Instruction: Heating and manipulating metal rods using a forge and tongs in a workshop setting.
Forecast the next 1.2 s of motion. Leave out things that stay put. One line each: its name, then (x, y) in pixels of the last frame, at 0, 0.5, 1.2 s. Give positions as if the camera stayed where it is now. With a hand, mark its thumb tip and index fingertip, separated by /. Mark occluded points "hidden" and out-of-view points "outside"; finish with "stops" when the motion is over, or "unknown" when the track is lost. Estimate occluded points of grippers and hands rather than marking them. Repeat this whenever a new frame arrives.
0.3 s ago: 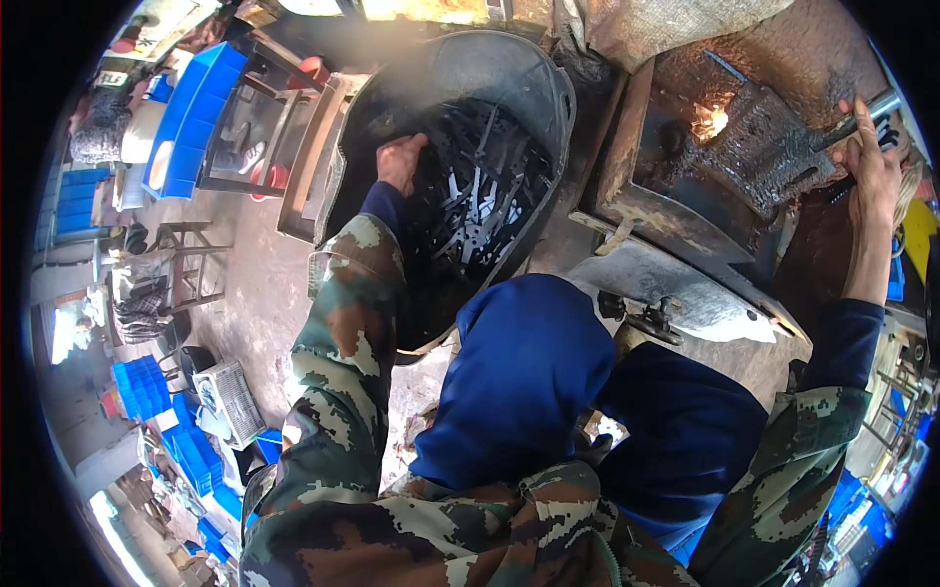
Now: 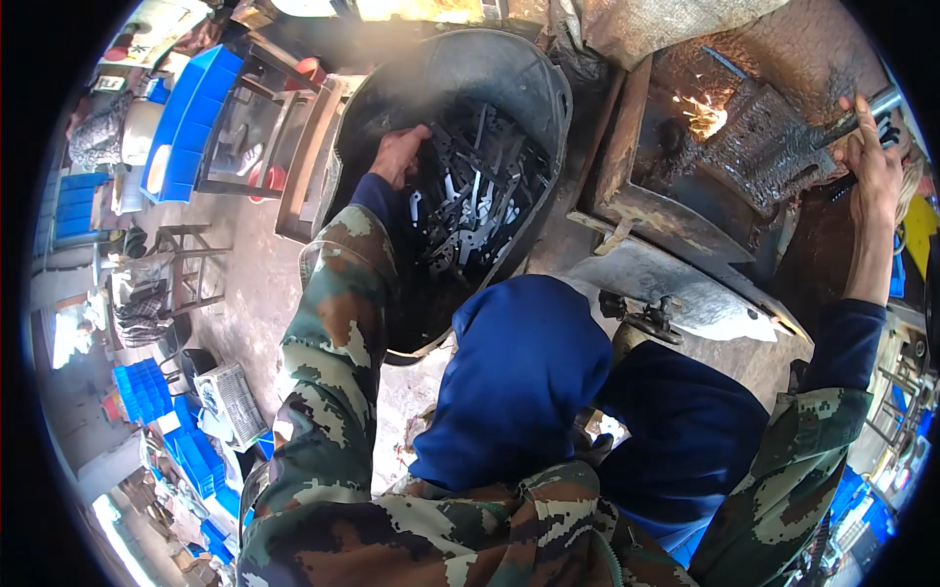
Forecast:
left hand: (428, 128)/(430, 131) (428, 129)/(431, 136) (432, 139)/(438, 150)

